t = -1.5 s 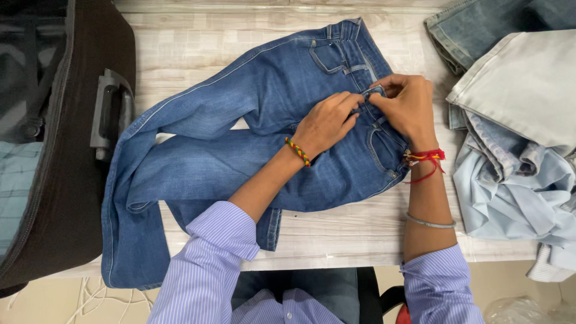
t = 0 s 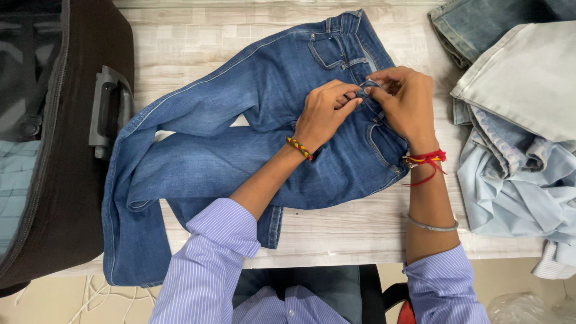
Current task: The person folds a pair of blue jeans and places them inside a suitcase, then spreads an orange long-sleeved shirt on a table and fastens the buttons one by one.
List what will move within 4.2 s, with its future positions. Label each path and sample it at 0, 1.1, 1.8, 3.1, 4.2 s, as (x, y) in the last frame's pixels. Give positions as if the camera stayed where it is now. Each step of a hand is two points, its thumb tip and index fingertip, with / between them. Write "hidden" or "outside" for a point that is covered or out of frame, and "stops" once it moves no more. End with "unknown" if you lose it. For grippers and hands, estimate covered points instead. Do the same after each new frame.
blue jeans: (265, 133) (266, 135) (265, 134) (268, 135) (390, 143)
left hand: (359, 100)/(358, 89) (362, 106)/(358, 96) (364, 106)/(355, 99) (362, 101)/(358, 82) (298, 125)/(288, 108)
right hand: (371, 91)/(373, 79) (367, 97)/(376, 82) (368, 96)/(360, 85) (358, 94)/(357, 84) (572, 70)/outside

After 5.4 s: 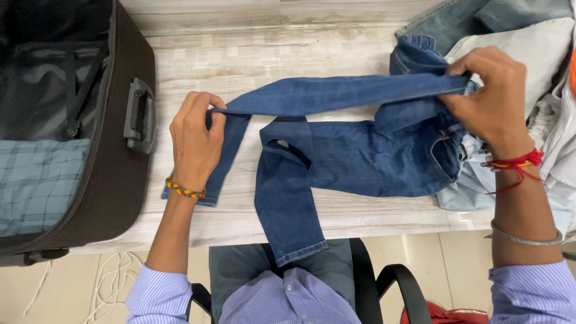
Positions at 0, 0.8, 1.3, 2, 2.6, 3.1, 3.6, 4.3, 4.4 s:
blue jeans: (351, 144) (328, 138) (366, 97) (368, 109) (361, 111) (341, 121) (342, 113) (370, 103) (369, 85)
left hand: (219, 118)/(223, 112) (170, 105)/(164, 94) (199, 80)/(184, 75) (195, 75)/(183, 47) (257, 173)/(259, 148) (238, 171)/(221, 132) (255, 145)/(260, 134) (261, 74)/(245, 67) (268, 59)/(251, 53)
right hand: (444, 77)/(460, 75) (410, 80)/(424, 61) (516, 87)/(555, 66) (512, 71)/(549, 56) (509, 68)/(550, 52) (508, 69)/(547, 48) (464, 160)/(494, 112) unknown

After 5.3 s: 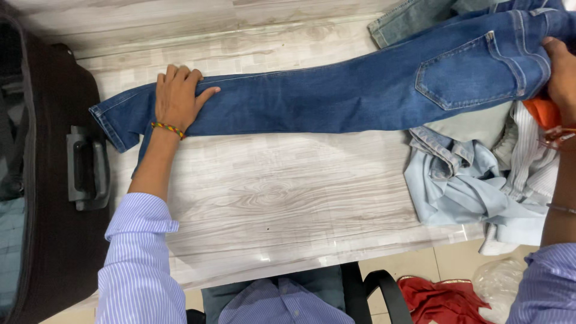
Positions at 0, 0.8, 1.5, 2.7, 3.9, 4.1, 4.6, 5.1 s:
blue jeans: (337, 97) (334, 120) (324, 128) (309, 131) (327, 174) (329, 178) (283, 158) (290, 146)
left hand: (219, 91)/(199, 80) (195, 121)/(181, 111) (199, 147)/(183, 131) (198, 152)/(181, 152) (226, 211)/(225, 210) (218, 212)/(217, 212) (97, 221)/(87, 212) (43, 146)/(15, 123)
right hand: (548, 44)/(542, 38) (502, 59)/(504, 62) (387, 98)/(386, 76) (331, 102)/(332, 85) (310, 156)/(327, 143) (313, 160)/(326, 146) (275, 140)/(285, 122) (215, 195)/(213, 167)

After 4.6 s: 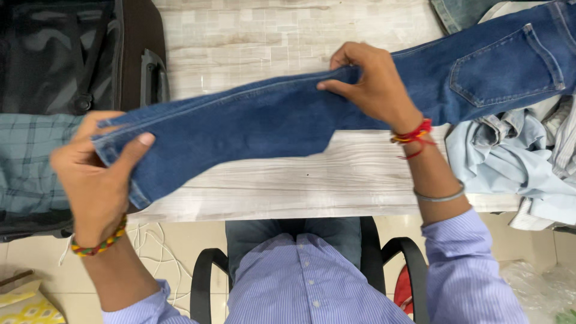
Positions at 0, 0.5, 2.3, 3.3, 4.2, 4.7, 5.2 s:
blue jeans: (333, 103) (337, 96) (371, 95) (301, 95) (210, 99) (140, 90) (93, 84)
left hand: (153, 138)/(145, 128) (111, 55)/(89, 24) (291, 143)/(286, 107) (248, 117)/(236, 113) (114, 116)/(67, 91) unknown
right hand: (323, 88)/(337, 68) (252, 141)/(251, 114) (441, 60)/(489, 9) (346, 104)/(360, 92) (279, 127)/(308, 65) (115, 113)/(131, 105) (230, 121)/(238, 78)

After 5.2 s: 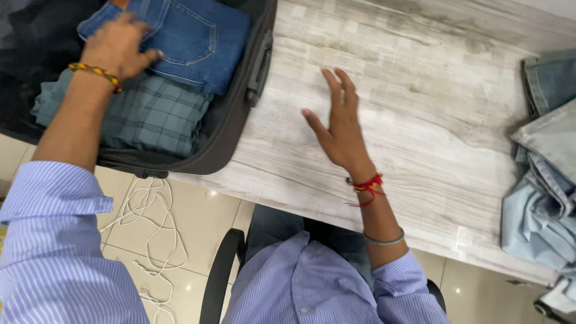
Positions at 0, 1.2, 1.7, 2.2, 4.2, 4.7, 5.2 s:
blue jeans: (180, 38) (213, 48) stops
orange long-sleeved shirt: hidden outside outside outside (355, 145) (356, 118) (358, 124)
left hand: (158, 50)/(146, 24) (344, 141)/(342, 144) (347, 143)/(347, 149) (350, 144)/(349, 150) unknown
right hand: (306, 114)/(329, 74) outside unknown

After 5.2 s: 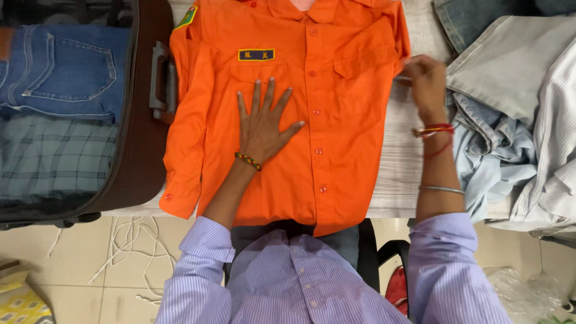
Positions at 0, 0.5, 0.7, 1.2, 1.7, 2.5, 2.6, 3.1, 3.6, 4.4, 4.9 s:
orange long-sleeved shirt: (292, 112) (288, 112) (294, 109) (300, 118) (302, 114) (308, 114) (308, 114) (308, 102) (308, 107) (311, 105) (306, 108)
left hand: (302, 123)/(287, 86) (297, 122)/(282, 89) (321, 140)/(301, 109) (302, 144)/(289, 105) (309, 159)/(298, 113) (295, 99)/(272, 63) (311, 69)/(297, 42) (314, 50)/(311, 21) (311, 38)/(312, 28) stops
right hand: (411, 62)/(408, 64) (393, 83)/(393, 98) (407, 57)/(397, 65) (480, 52)/(509, 17) unknown

